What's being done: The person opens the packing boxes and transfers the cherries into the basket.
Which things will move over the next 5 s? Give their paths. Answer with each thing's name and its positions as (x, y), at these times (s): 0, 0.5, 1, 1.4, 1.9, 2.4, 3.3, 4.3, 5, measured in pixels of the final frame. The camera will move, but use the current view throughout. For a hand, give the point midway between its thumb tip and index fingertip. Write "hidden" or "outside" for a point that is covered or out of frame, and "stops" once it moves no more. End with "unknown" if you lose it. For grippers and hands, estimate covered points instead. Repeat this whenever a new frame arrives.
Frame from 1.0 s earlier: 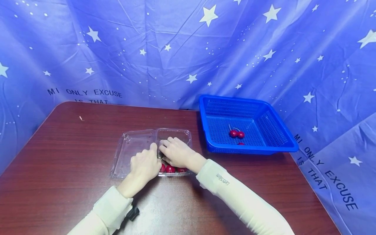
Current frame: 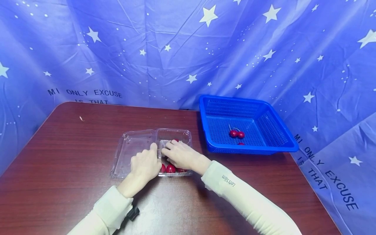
red cherry: hidden hidden hidden (178, 138) (191, 126) (204, 118) (223, 113) (241, 120) (242, 125)
right hand: (171, 158) (174, 157) (177, 150) (181, 140) (193, 129) (205, 120) (224, 116) (243, 122) (246, 128)

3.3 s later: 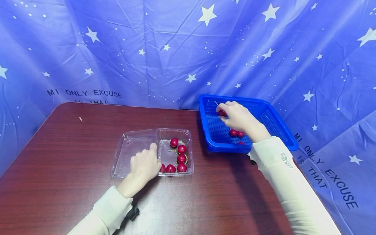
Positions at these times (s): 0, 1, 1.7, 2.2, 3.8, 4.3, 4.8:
red cherry: (222, 113) (240, 120) (242, 125) (241, 129) (242, 133) stops
right hand: (224, 116) (243, 122) (246, 128) (244, 132) (246, 132) (243, 127) (240, 119)

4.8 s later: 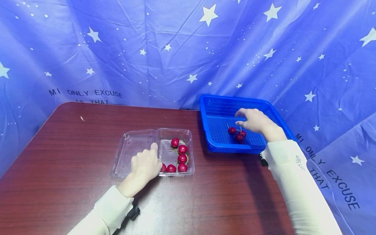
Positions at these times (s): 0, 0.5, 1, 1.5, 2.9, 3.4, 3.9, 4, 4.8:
right hand: (241, 120) (236, 110) (219, 106) (203, 113) (176, 142) (175, 147) stops

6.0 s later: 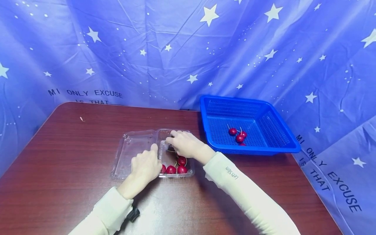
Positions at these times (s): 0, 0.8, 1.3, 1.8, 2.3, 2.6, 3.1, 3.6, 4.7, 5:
red cherry: hidden (180, 130) (193, 118) (204, 112) (214, 109) (222, 110) (232, 114) (233, 119) (235, 130) (234, 131)
right hand: (176, 146) (183, 132) (196, 120) (205, 114) (218, 110) (225, 111) (235, 115) (238, 121) (239, 132) (239, 133)

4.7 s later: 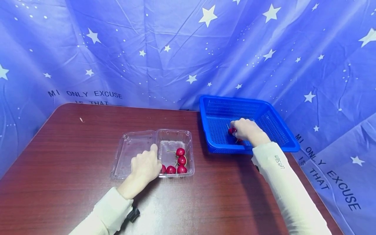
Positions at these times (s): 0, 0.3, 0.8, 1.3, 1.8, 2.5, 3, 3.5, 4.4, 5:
red cherry: (234, 129) (233, 131) (228, 133) (231, 135) stops
right hand: (238, 132) (239, 133) (238, 134) (239, 131) (234, 126) (218, 114) (206, 115) (189, 123) (176, 149) (178, 156)

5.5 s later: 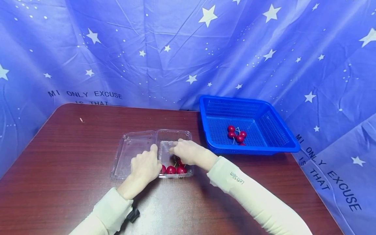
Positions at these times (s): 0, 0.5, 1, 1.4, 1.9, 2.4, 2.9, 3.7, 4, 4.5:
red cherry: hidden hidden hidden hidden hidden hidden (178, 144) (193, 123) (203, 116) (218, 111)
right hand: (182, 158) (181, 158) (179, 156) (179, 155) (179, 155) (178, 155) (181, 147) (194, 127) (203, 120) (219, 113)

